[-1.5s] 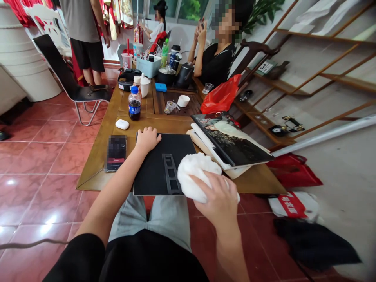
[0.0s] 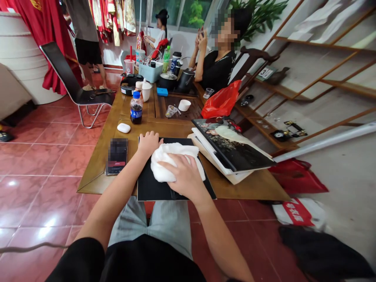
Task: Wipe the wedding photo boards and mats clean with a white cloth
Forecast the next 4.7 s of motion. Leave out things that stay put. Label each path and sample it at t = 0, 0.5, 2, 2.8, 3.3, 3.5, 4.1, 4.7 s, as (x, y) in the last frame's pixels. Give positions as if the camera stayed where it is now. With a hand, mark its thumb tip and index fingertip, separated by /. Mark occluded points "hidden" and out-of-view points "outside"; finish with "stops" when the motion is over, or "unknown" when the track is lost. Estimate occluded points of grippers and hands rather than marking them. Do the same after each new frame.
white cloth: (174, 161) (189, 155) (200, 167) (200, 182) (167, 185) (183, 181) (173, 182) (195, 178)
right hand: (168, 176)/(157, 163) (186, 166)/(178, 153) (199, 183)/(185, 168) (191, 197)/(180, 180) (155, 211)/(142, 189) (179, 202)/(166, 183) (162, 204)/(149, 183) (190, 195)/(179, 177)

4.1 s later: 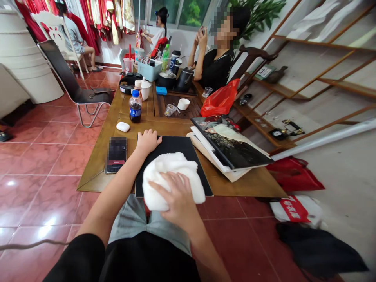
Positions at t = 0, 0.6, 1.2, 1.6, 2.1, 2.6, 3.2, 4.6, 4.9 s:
white cloth: (172, 179) (193, 175) (187, 176) (169, 179) (184, 176) (169, 179) (193, 175) (171, 178) (185, 162)
right hand: (161, 201)/(149, 181) (189, 192)/(178, 175) (184, 193)/(172, 178) (161, 202)/(148, 182) (181, 194)/(170, 178) (160, 200)/(148, 181) (189, 192)/(180, 175) (164, 199)/(152, 180) (177, 174)/(170, 158)

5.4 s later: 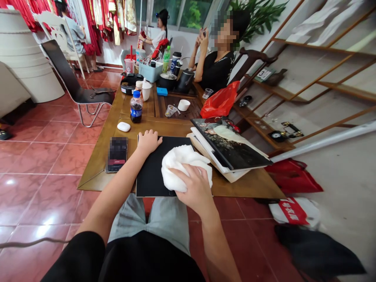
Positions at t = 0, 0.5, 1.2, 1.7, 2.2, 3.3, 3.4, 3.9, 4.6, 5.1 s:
white cloth: (184, 167) (189, 173) (189, 176) (187, 169) (186, 171) (173, 170) (173, 174) (167, 175) (165, 187) (180, 141)
right hand: (179, 185)/(169, 169) (186, 189)/(175, 172) (183, 196)/(170, 178) (182, 185)/(172, 168) (179, 190)/(167, 173) (165, 190)/(151, 174) (166, 198)/(151, 180) (160, 198)/(147, 178) (164, 211)/(147, 191) (173, 151)/(164, 140)

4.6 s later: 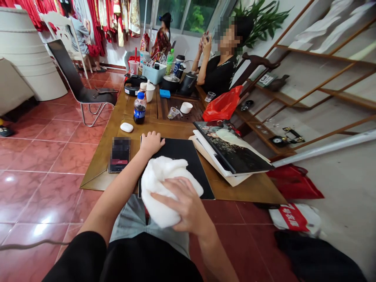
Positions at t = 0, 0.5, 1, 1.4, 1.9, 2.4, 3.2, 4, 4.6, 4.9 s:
white cloth: (168, 188) (183, 143) (186, 158) (195, 198) (189, 139) (191, 144) (200, 177) (191, 161) (186, 168) (190, 185)
right hand: (166, 212)/(150, 192) (176, 152)/(167, 141) (181, 176)/(168, 163) (200, 221)/(177, 199) (186, 152)/(178, 138) (185, 157)/(175, 147) (202, 200)/(183, 182) (188, 175)/(178, 158) (179, 187)/(166, 171) (185, 208)/(169, 189)

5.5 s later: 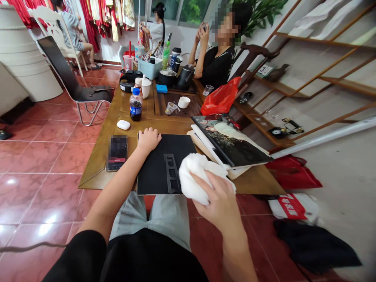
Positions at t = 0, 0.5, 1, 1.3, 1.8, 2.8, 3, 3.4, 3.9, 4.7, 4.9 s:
white cloth: (203, 178) (190, 179) (167, 179) (189, 175) (197, 175) (193, 171) (198, 172) (185, 169) (169, 169) (184, 152) (186, 160)
right hand: (196, 193)/(189, 175) (178, 199)/(166, 178) (153, 206)/(142, 185) (182, 195)/(170, 178) (186, 193)/(176, 175) (188, 187)/(178, 172) (193, 185)/(185, 170) (174, 185)/(165, 168) (160, 190)/(148, 171) (175, 169)/(165, 156) (180, 180)/(166, 165)

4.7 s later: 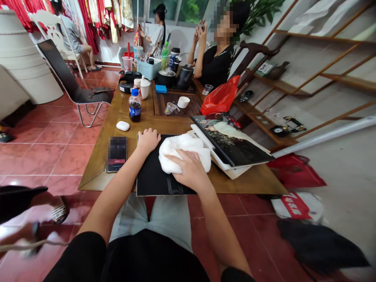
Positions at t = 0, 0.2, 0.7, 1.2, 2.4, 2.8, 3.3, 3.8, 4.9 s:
white cloth: (183, 153) (185, 161) (193, 182) (184, 156) (240, 178) (264, 122) (241, 137) (252, 142) (252, 142)
black-backed photo board with stand: (172, 164) (172, 164) (173, 164) (173, 164) (172, 167) (173, 167) (173, 167) (173, 167) (180, 171)
left hand: (159, 135)/(156, 135) (159, 135)/(156, 135) (160, 135)/(156, 136) (159, 135)/(156, 135) (162, 136)/(156, 136) (162, 136)/(156, 136) (162, 136)/(157, 136) (162, 136)/(157, 136) (147, 106)/(157, 119)
right hand: (175, 169)/(165, 156) (180, 180)/(165, 166) (198, 201)/(179, 182) (174, 170)/(164, 156) (251, 209)/(249, 176) (250, 134)/(248, 121) (235, 149)/(230, 132) (164, 196)/(163, 177) (193, 206)/(192, 187)

